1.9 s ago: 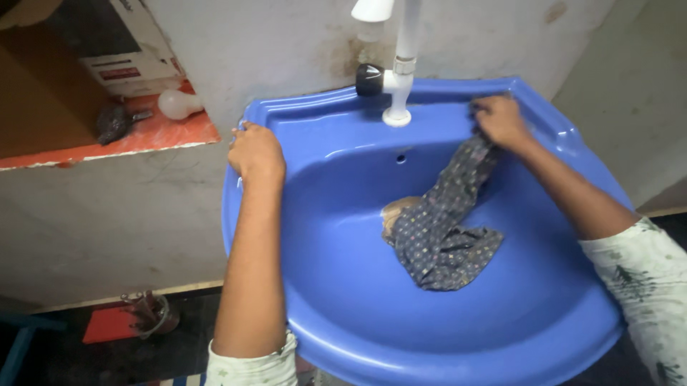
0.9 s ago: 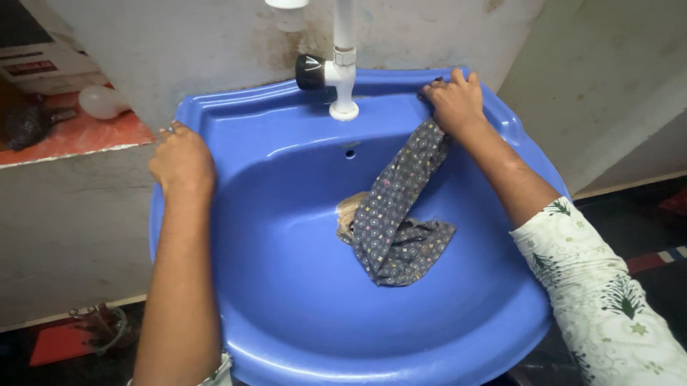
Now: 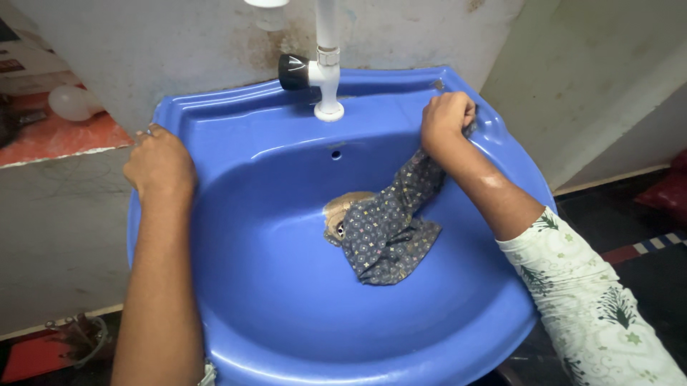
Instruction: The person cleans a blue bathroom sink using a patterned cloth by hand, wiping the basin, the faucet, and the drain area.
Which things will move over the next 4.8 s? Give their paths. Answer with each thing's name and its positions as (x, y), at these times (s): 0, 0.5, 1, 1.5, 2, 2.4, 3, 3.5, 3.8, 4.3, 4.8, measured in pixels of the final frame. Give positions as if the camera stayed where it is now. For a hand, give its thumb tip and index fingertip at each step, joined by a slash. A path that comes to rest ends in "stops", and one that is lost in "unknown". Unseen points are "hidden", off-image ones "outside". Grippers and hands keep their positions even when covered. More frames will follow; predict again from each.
dark patterned cloth: (389, 223) (382, 239) (389, 214) (389, 196) (387, 186) (390, 183) (388, 192) (397, 189) (392, 190) (397, 190) (405, 186)
left hand: (163, 143)/(148, 128) (165, 147)/(145, 125) (162, 140)/(144, 122) (159, 141)/(141, 125) (163, 143)/(144, 126) (162, 146)/(144, 131) (164, 148)/(142, 123) (167, 147)/(144, 121) (166, 144)/(141, 124) (177, 137)/(140, 117) (184, 137)/(141, 118)
right hand: (442, 124)/(447, 124) (346, 157)/(311, 125) (431, 117)/(436, 105) (351, 83)/(338, 56) (403, 85)/(396, 69) (419, 85)/(410, 70) (363, 86)/(344, 68) (443, 83)/(441, 78) (415, 97)/(396, 76) (391, 104)/(358, 93) (450, 78)/(441, 71)

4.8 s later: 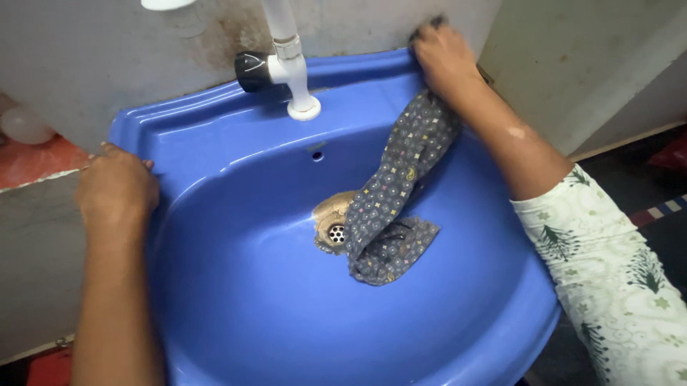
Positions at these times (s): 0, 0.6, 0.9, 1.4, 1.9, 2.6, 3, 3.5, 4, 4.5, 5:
dark patterned cloth: (397, 180) (398, 182) (404, 189) (413, 202) (413, 204) (395, 200) (403, 203) (412, 204) (438, 218) (478, 286) (561, 255)
left hand: (147, 160)/(99, 146) (148, 161)/(101, 144) (147, 158)/(103, 146) (145, 159)/(102, 143) (147, 158)/(103, 148) (146, 162)/(109, 158) (139, 168)/(105, 159) (145, 171)/(105, 163) (149, 177)/(124, 174) (147, 186)/(136, 180) (140, 175)/(139, 178)
right hand: (432, 57)/(422, 51) (446, 73)/(443, 65) (470, 98)/(464, 88) (521, 170)/(529, 162) (492, 139)/(488, 110) (420, 93)/(412, 80) (447, 109)/(447, 102) (510, 157)/(500, 133) (576, 234)/(593, 238) (627, 352)/(645, 322) unknown

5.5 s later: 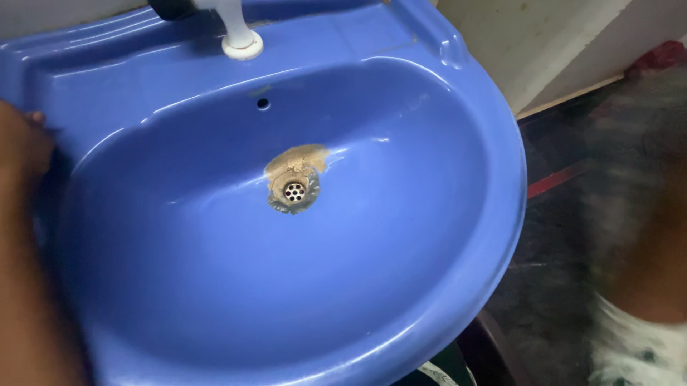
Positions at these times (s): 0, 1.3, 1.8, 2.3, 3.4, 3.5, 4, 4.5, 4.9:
dark patterned cloth: (633, 161) (485, 184) (431, 242) (458, 214) (465, 220) (463, 221) (479, 233) (474, 273) (390, 330)
right hand: (605, 51)/(635, 7) (458, 197)/(439, 196) (430, 211)/(404, 214) (411, 181)/(394, 162) unknown

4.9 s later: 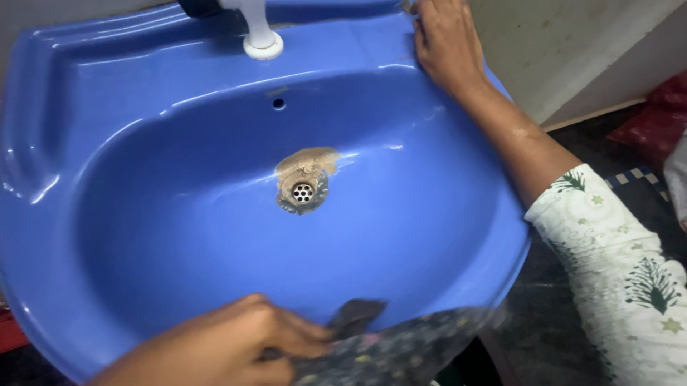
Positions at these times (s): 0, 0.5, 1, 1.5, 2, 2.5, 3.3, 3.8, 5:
dark patterned cloth: (392, 345) (17, 263) (137, 119) (141, 133) (119, 138) (112, 134) (85, 132) outside (148, 236)
left hand: (284, 367)/(325, 349) (71, 261)/(93, 246) (324, 133)/(339, 118) (265, 198)/(265, 198) (269, 203)/(286, 198) (274, 211)/(286, 200) (183, 241)/(195, 218) (50, 306)/(68, 302) (295, 191)/(317, 167)
right hand: (420, 25)/(419, 16) (424, 27)/(420, 17) (428, 32)/(426, 21) (427, 35)/(425, 26) (428, 36)/(426, 29) (432, 41)/(428, 36) (422, 43)/(418, 41) (418, 45)/(417, 46) (423, 41)/(420, 40)

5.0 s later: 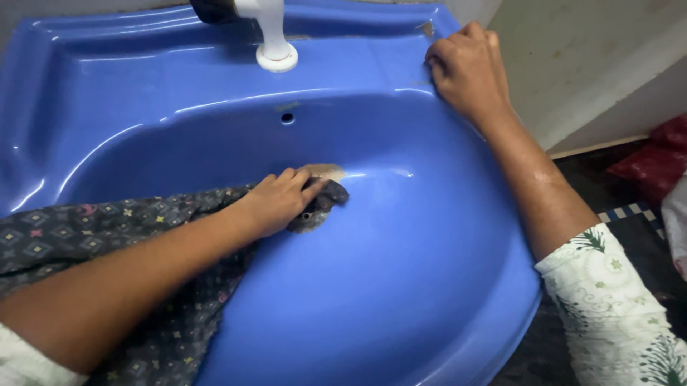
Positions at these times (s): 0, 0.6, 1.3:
dark patterned cloth: (140, 241) (140, 243) (152, 294)
left hand: (295, 204)/(319, 180) (316, 294)/(325, 295) (298, 147)/(301, 136)

